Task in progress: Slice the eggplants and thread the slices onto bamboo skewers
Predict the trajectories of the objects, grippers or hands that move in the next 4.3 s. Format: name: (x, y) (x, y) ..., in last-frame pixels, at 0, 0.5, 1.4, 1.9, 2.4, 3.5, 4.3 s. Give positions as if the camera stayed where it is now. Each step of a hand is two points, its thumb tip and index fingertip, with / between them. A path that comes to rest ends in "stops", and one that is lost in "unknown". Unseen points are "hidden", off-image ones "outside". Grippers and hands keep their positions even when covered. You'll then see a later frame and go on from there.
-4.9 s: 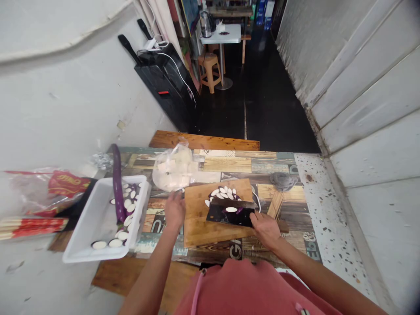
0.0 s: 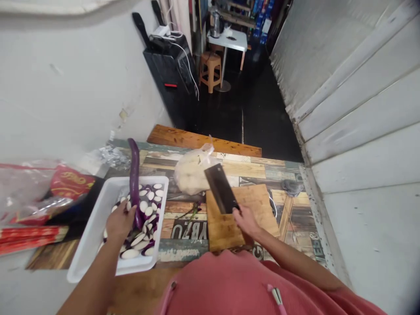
dark-bladed cleaver: (221, 188) (261, 208) (248, 226) (268, 209) (270, 209) stops
long purple eggplant: (134, 182) (153, 183) (191, 184) (219, 218) (215, 218) (217, 224) (229, 228)
right hand: (232, 210)/(232, 215) (266, 227)/(266, 236) (264, 238)/(264, 245) (279, 224)/(279, 224) (284, 221)/(282, 227) stops

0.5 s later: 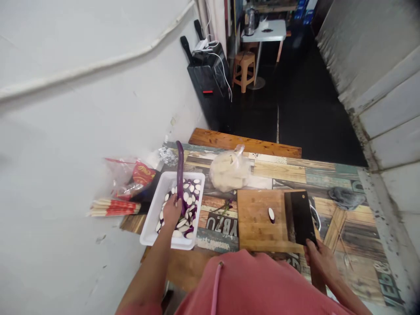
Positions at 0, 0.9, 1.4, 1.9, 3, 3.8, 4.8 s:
dark-bladed cleaver: (301, 217) (283, 234) (311, 220) (313, 220) (314, 224) (317, 222) (301, 236)
long purple eggplant: (194, 178) (225, 182) (250, 219) (247, 219) (249, 225) (264, 232) (242, 228)
right hand: (307, 240)/(307, 250) (304, 252)/(303, 260) (325, 241)/(325, 240) (333, 239)/(330, 245) (335, 243)/(332, 248) (335, 240)/(334, 248) (326, 261)/(325, 266)

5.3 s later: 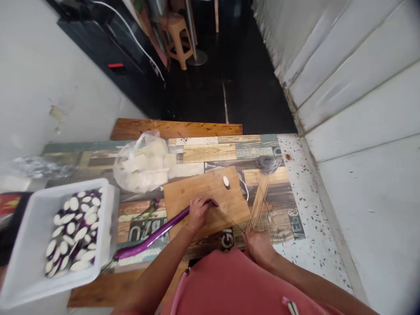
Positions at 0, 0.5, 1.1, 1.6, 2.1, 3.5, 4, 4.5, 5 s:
dark-bladed cleaver: (229, 218) (222, 217) (221, 216) (215, 208) (218, 215) (217, 217) (218, 217) (217, 217) (220, 207)
long purple eggplant: (167, 227) (164, 230) (163, 229) (163, 228) (160, 230) (159, 231) (158, 231) (158, 231) (162, 229)
left hand: (209, 206)/(212, 205) (208, 207)/(210, 207) (205, 208)/(207, 210) (205, 208)/(209, 209) (202, 210)/(205, 210) (201, 214)/(204, 217) (201, 212)/(205, 212) (201, 213)/(205, 214) (205, 212)/(211, 209)
right hand: (243, 233)/(246, 236) (233, 241)/(239, 239) (233, 240)/(238, 240) (230, 223)/(232, 226) (233, 236)/(237, 235) (236, 237)/(237, 239) (237, 235)/(238, 238) (232, 239)/(236, 238) (233, 217)/(236, 221)

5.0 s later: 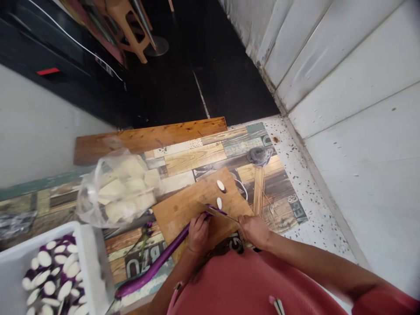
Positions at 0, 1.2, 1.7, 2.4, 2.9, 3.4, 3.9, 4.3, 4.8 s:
dark-bladed cleaver: (221, 214) (221, 223) (224, 214) (225, 220) (219, 209) (222, 220) (216, 207) (227, 221) (216, 213)
long purple eggplant: (163, 258) (162, 258) (166, 253) (165, 254) (165, 253) (165, 254) (165, 253) (169, 251) (170, 248)
left hand: (206, 223)/(212, 218) (200, 228)/(206, 223) (206, 225)/(212, 218) (203, 227)/(209, 220) (203, 227)/(208, 218) (203, 229)/(208, 222) (197, 230)/(202, 221) (205, 229)/(210, 224) (205, 229)/(211, 220)
right hand: (236, 223)/(240, 224) (251, 235)/(249, 236) (241, 222)/(245, 224) (253, 227)/(253, 228) (239, 217)/(244, 219) (249, 223)/(249, 224) (236, 214)/(242, 214) (258, 223)/(255, 225) (234, 216)/(240, 216)

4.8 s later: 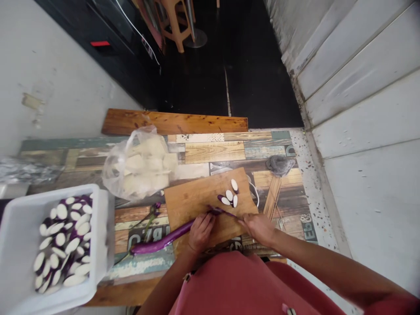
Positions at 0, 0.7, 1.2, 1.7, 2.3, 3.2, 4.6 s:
dark-bladed cleaver: (224, 212) (235, 220) (227, 205) (234, 222) (224, 212) (230, 218) (230, 219)
long purple eggplant: (173, 235) (178, 229) (176, 227) (181, 225) (178, 226) (178, 226) (183, 222)
right hand: (243, 220)/(249, 222) (263, 230)/(264, 232) (246, 217)/(250, 219) (266, 232)/(263, 234) (247, 220)/(251, 222) (248, 226)/(253, 228) (252, 228)/(256, 230)

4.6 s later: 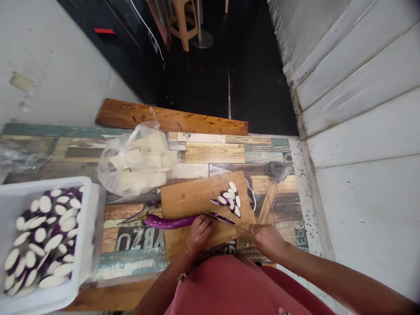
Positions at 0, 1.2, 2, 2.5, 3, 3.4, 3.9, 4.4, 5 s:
dark-bladed cleaver: (226, 222) (218, 223) (230, 226) (218, 206) (224, 226) (225, 226) (228, 220) (228, 221) (224, 218)
long purple eggplant: (178, 223) (175, 224) (184, 220) (185, 220) (182, 221) (182, 220) (187, 217) stops
left hand: (209, 228)/(216, 222) (201, 231)/(208, 225) (209, 228)/(214, 223) (208, 228)/(215, 222) (201, 229)/(208, 224) (201, 229)/(208, 223) (211, 223)/(218, 219) (207, 226)/(214, 219) (206, 224)/(213, 218)
right hand: (249, 232)/(252, 234) (244, 234)/(243, 236) (261, 238)/(259, 241) (238, 223)/(242, 224) (254, 239)/(252, 242) (252, 238)/(250, 240) (247, 231)/(251, 233) (254, 232)/(258, 234) (242, 227)/(246, 230)

